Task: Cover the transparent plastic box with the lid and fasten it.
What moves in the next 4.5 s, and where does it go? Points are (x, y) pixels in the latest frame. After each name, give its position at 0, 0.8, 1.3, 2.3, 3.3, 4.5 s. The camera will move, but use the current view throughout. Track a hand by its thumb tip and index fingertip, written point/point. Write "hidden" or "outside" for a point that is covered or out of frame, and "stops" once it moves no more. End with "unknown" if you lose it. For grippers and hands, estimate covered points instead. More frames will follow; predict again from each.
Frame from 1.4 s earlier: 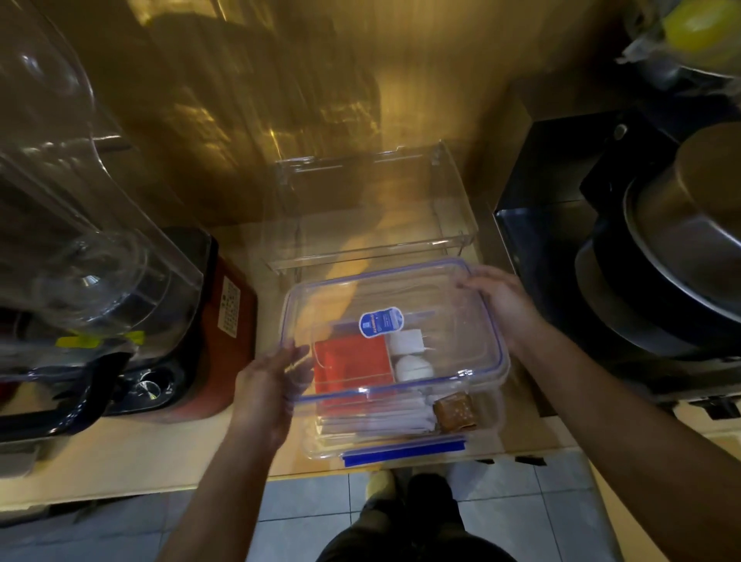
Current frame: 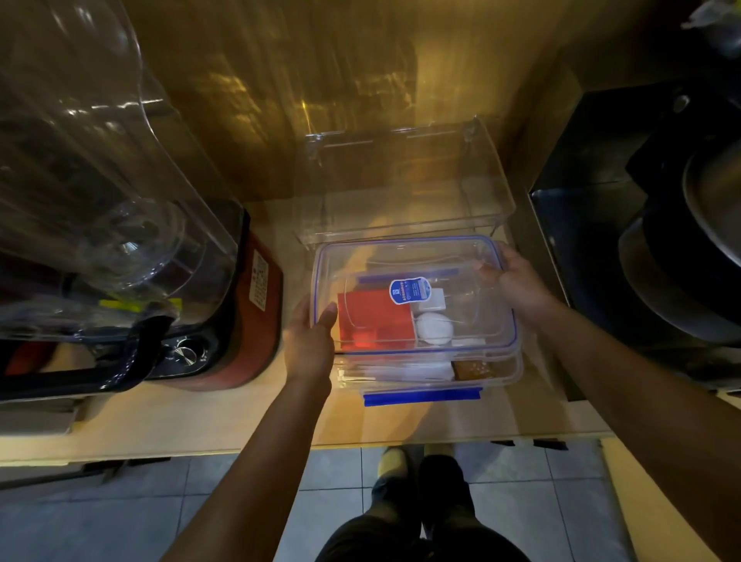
clear plastic lid with blue rim and label: (413, 295) (420, 325) stops
transparent plastic box with blue latches: (418, 337) (418, 337) (418, 337) (418, 337) (416, 308) (415, 326)
left hand: (330, 302)/(322, 283) (340, 329)/(323, 322) (388, 305)/(364, 264) (388, 310)/(370, 270) (390, 323)/(382, 312) (403, 406)/(429, 361)
right hand: (473, 264)/(471, 249) (474, 285)/(490, 260) (457, 289)/(466, 247) (447, 254)/(451, 263) (416, 277)/(416, 263) (410, 281)/(411, 269)

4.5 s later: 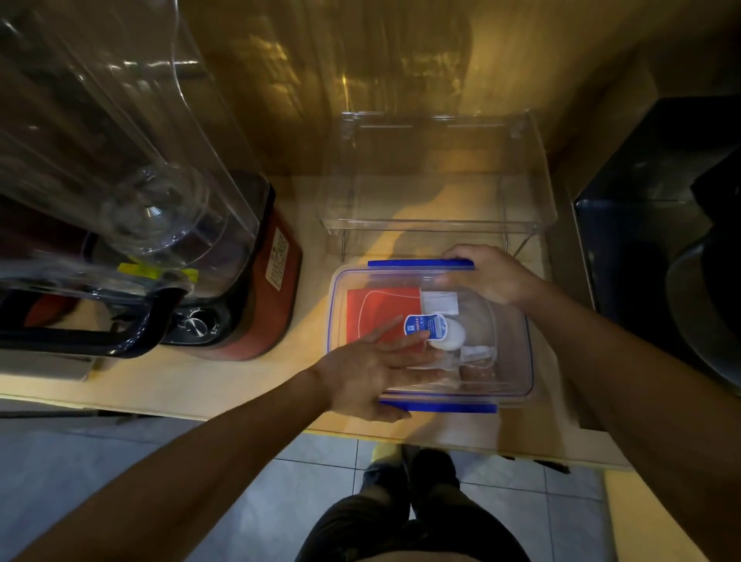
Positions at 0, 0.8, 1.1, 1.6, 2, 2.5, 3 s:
clear plastic lid with blue rim and label: (431, 330) (433, 331) (432, 332) (433, 333) (433, 319) (454, 85) (434, 113)
transparent plastic box with blue latches: (431, 343) (432, 341) (432, 343) (431, 347) (433, 345) (459, 138) (433, 146)
left hand: (406, 407)/(439, 365) (455, 403)/(476, 375) (450, 403)/(468, 373) (361, 325)/(342, 322) (314, 303)/(320, 320) (316, 103)/(321, 112) (348, 120)/(326, 107)
right hand: (431, 281)/(434, 267) (435, 276)/(438, 270) (444, 275)/(449, 258) (510, 316)/(509, 329) (546, 304)/(545, 295) (583, 77)/(591, 63) (506, 120)/(522, 113)

